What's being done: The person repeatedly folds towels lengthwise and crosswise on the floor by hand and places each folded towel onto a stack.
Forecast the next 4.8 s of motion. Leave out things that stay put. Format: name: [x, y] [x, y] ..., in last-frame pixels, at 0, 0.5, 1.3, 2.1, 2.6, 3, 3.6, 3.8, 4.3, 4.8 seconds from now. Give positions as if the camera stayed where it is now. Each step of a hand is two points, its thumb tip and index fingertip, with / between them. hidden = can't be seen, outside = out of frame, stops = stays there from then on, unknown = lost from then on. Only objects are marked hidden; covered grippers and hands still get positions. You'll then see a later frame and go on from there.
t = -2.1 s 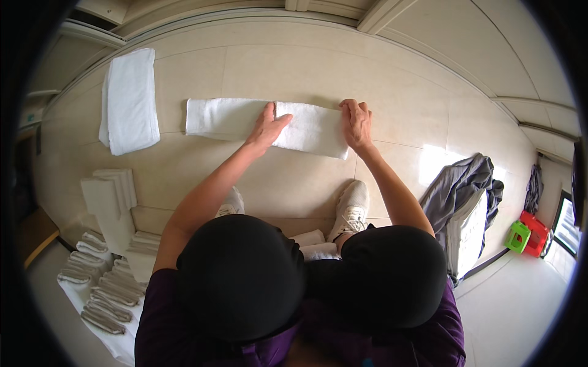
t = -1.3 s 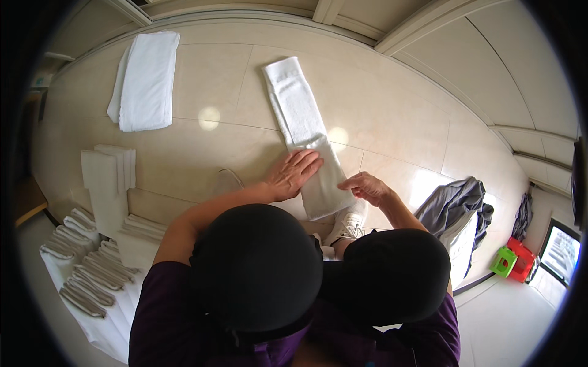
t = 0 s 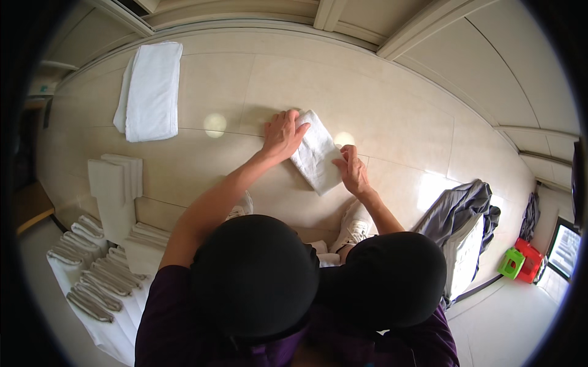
white hand towel: [314, 152] [317, 151] [312, 170] [160, 283] [144, 270] [145, 282] [138, 270] [144, 268] [163, 267] [163, 267]
left hand: [306, 127]/[295, 115] [310, 129]/[302, 110] [302, 151]/[300, 150] [158, 227]/[161, 213] [139, 250]/[142, 242] [146, 246]/[128, 241] [189, 244]/[179, 235] [189, 246]/[179, 234] [160, 162]/[158, 162] [152, 108]/[147, 101]
right hand: [337, 160]/[345, 151] [336, 162]/[344, 148] [327, 155]/[313, 145] [352, 189]/[351, 177] [358, 192]/[355, 184] [360, 196]/[359, 185] [357, 190]/[355, 184] [353, 195]/[351, 186] [356, 196]/[353, 190] [354, 200]/[352, 194]

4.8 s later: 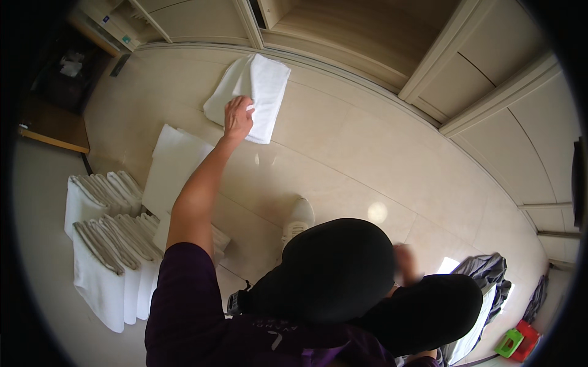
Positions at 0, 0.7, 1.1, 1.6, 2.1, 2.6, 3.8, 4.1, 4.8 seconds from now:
white hand towel: [264, 98] [388, 231] [399, 216] [394, 191] [392, 196] [386, 204] [394, 183] [392, 181] [385, 178]
left hand: [252, 111]/[251, 103] [340, 223]/[348, 213] [336, 169]/[341, 164] [325, 179]/[333, 175] [306, 169]/[312, 168] [298, 167]/[297, 165] [296, 166]/[298, 163] [297, 152]/[296, 150] [305, 136]/[299, 135]
right hand: [395, 250]/[394, 245] [418, 236]/[417, 231] [446, 228]/[447, 224] [423, 246]/[432, 233] [449, 250]/[457, 247] [434, 248]/[434, 245] [446, 248]/[443, 247] [420, 249]/[425, 239] [442, 220]/[441, 222]

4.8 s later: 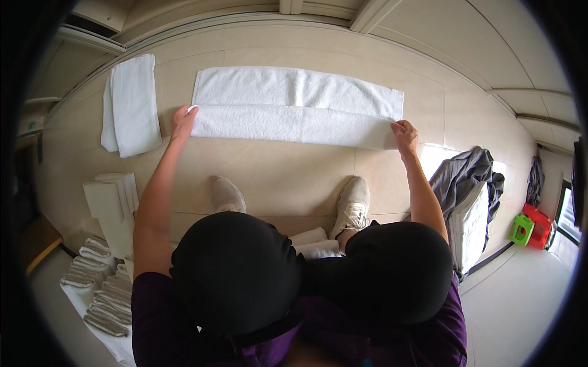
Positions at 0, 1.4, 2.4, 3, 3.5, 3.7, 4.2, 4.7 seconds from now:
white hand towel: [296, 107] [289, 120] [281, 124] [298, 122] [292, 119] [312, 114] [327, 117] [329, 112]
left hand: [196, 107]/[193, 109] [186, 112]/[185, 107] [313, 138]/[308, 110] [204, 145]/[198, 135] [202, 125]/[194, 119] [273, 115]/[256, 97] [270, 117]/[274, 97] [293, 134]/[297, 109]
right hand: [393, 124]/[394, 126] [400, 117]/[400, 113] [319, 130]/[316, 110] [387, 114]/[392, 95] [291, 151]/[290, 122] [270, 161]/[280, 108] [335, 120]/[336, 110] [340, 120]/[347, 104]

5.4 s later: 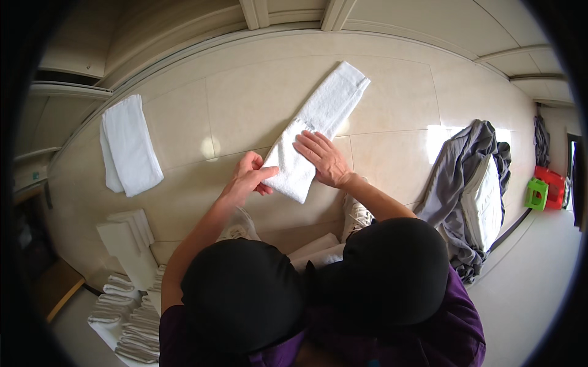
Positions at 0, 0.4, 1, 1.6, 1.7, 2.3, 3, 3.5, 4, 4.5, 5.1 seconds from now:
white hand towel: [314, 128] [325, 104] [304, 144] [301, 155] [290, 168] [177, 261] [176, 304] [182, 308] [184, 301] [191, 298] [191, 298]
left hand: [277, 168]/[263, 166] [259, 139]/[259, 132] [296, 143]/[294, 120] [277, 150]/[283, 147] [276, 156]/[286, 152] [164, 261]/[163, 245] [165, 305]/[161, 303] [170, 299]/[151, 297] [173, 295]/[156, 294] [150, 196]/[147, 193] [132, 164]/[127, 160]
right hand: [309, 164]/[296, 143] [325, 121]/[325, 120] [317, 149]/[322, 144] [308, 152]/[300, 151] [302, 166]/[294, 163] [343, 180]/[342, 177] [343, 170]/[341, 169] [344, 173]/[341, 171] [343, 176]/[340, 174] [347, 182]/[344, 180] [343, 186]/[341, 184]

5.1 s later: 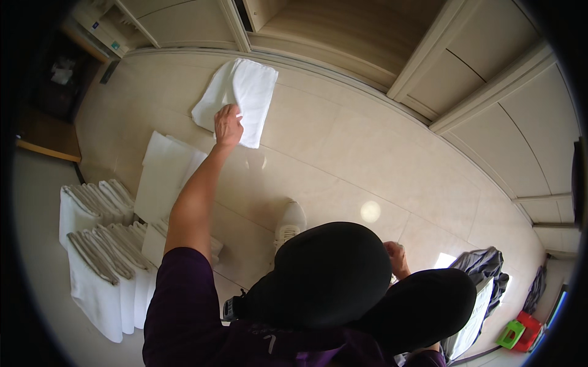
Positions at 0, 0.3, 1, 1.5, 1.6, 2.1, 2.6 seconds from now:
white hand towel: [253, 103] [319, 122] [390, 236] [379, 181] [378, 182] [375, 188] [367, 186]
left hand: [237, 117]/[237, 111] [322, 152]/[333, 141] [311, 212]/[321, 204] [304, 172]/[313, 165] [301, 174]/[310, 167] [286, 162]/[288, 160] [296, 108]/[293, 107]
right hand: [383, 249]/[381, 247] [394, 205]/[397, 183] [446, 248]/[444, 246] [423, 240]/[423, 231] [427, 242]/[428, 231] [424, 241]/[430, 230] [457, 204]/[454, 203]

